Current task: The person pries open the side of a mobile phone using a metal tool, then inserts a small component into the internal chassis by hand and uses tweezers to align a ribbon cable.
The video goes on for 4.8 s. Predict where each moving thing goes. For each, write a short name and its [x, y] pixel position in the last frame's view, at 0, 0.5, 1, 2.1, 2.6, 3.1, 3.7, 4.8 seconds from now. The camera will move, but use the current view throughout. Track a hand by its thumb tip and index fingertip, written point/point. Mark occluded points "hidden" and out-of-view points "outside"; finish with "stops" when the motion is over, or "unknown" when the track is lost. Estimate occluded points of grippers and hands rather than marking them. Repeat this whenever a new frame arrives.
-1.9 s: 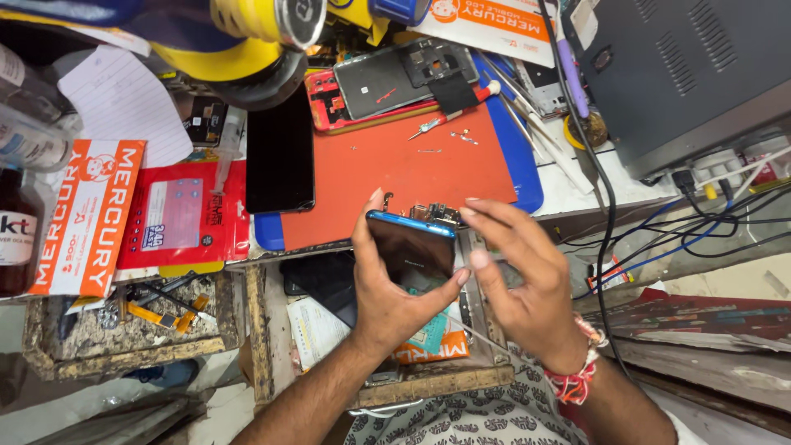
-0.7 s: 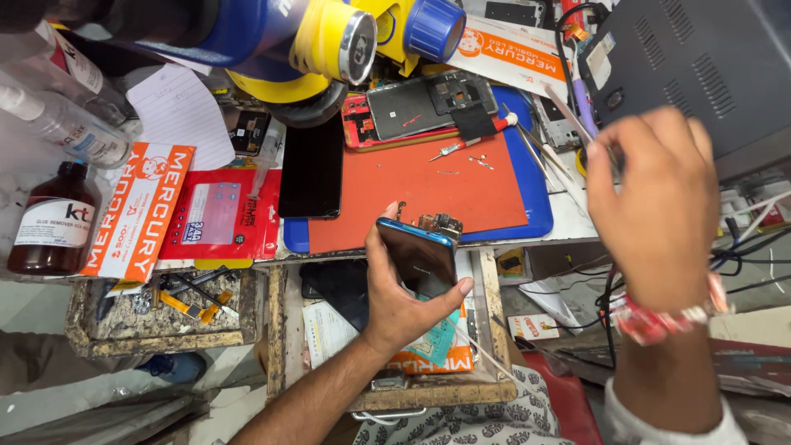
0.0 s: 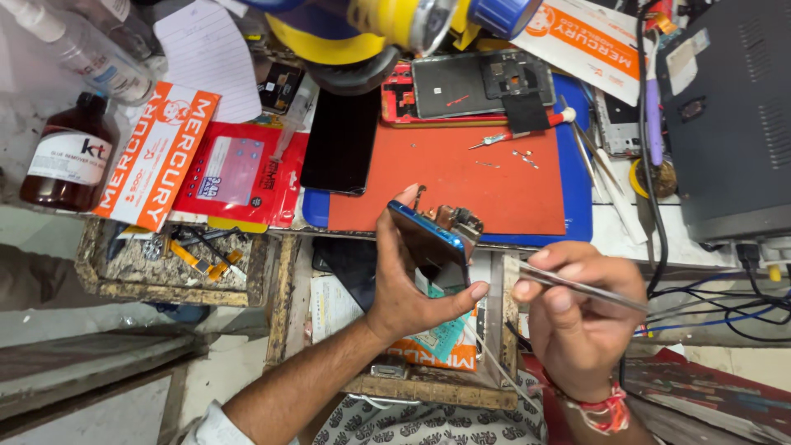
blue opened phone with exposed circuit board: [431, 240] [444, 247] [438, 254] [430, 255] [427, 257] [433, 255] [439, 251] [432, 257]
long metal tweezers: [581, 289] [528, 301] [535, 310] [576, 334] [567, 355] [566, 353] [563, 349] [568, 356]
left hand: [480, 290]/[415, 194] [486, 304]/[426, 201] [489, 303]/[429, 230] [487, 303]/[426, 229] stops
right hand: [561, 291]/[571, 276] [505, 262]/[486, 260] [503, 275]/[496, 262] [514, 305]/[531, 299] [506, 311]/[526, 310] [508, 297]/[516, 300] [508, 293]/[517, 299] [508, 309]/[515, 306]

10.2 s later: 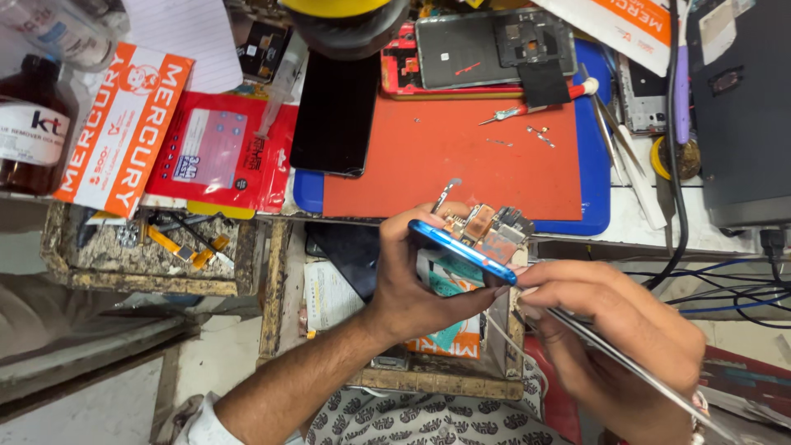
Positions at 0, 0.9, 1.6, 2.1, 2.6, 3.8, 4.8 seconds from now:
blue opened phone with exposed circuit board: [462, 255] [468, 254] [459, 255] [451, 261] [449, 262] [451, 263] [445, 271]
long metal tweezers: [618, 356] [616, 348] [616, 357] [614, 360] [612, 357] [608, 357] [591, 359]
right hand: [529, 301]/[536, 286] [529, 292]/[535, 282] [536, 312]/[541, 292] [531, 307]/[546, 295] [530, 313]/[548, 298] [525, 309]/[544, 297] [540, 330]/[545, 313]

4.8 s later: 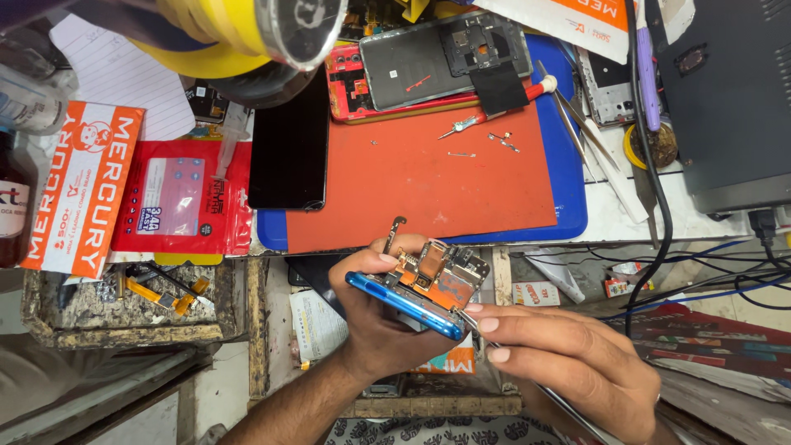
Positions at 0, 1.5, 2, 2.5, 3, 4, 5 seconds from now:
blue opened phone with exposed circuit board: [405, 303] [432, 283] [435, 283] [436, 284] [447, 280] [452, 279] [455, 277]
long metal tweezers: [550, 393] [606, 238] [569, 247] [565, 239] [570, 247] [572, 233] [576, 228]
left hand: [475, 318]/[396, 267] [486, 331]/[423, 254] [488, 337]/[431, 254] stops
right hand: [499, 362]/[498, 348] [524, 320]/[523, 299] [514, 328]/[514, 303] [510, 321]/[506, 299] [508, 327]/[504, 304] [508, 316]/[503, 294] [505, 308]/[505, 288]

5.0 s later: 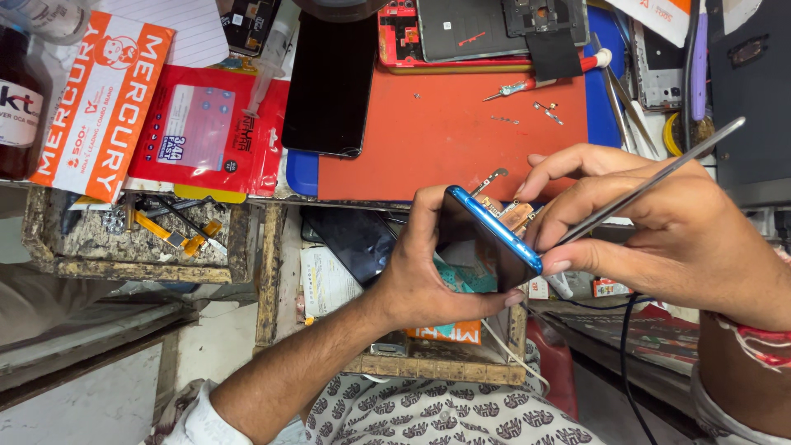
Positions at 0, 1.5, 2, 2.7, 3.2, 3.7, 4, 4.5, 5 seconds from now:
long metal tweezers: [643, 188] [643, 188] [644, 189] [654, 192] [657, 199] [658, 205] [663, 215] stops
right hand: [551, 267]/[553, 247] [547, 267]/[548, 244] [552, 269]/[553, 244] [552, 272]/[556, 246] [554, 273]/[558, 249] [556, 278]/[556, 251] [553, 284]/[556, 253] [555, 285]/[555, 253] [554, 276]/[557, 255]

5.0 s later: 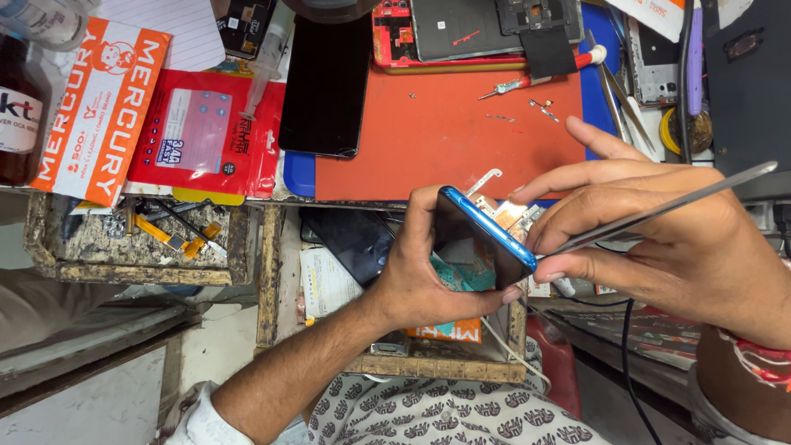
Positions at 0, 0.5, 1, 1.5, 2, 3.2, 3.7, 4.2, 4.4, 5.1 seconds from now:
long metal tweezers: [655, 211] [655, 211] [656, 211] [665, 213] [657, 216] [659, 217] [668, 219] [663, 240] [662, 252] [657, 263]
right hand: [550, 273]/[553, 252] [547, 267]/[554, 253] [549, 275]/[546, 249] [551, 283]/[552, 252] [549, 286]/[543, 254] [550, 284]/[550, 255] [551, 280]/[556, 255] [542, 289]/[551, 262] stops

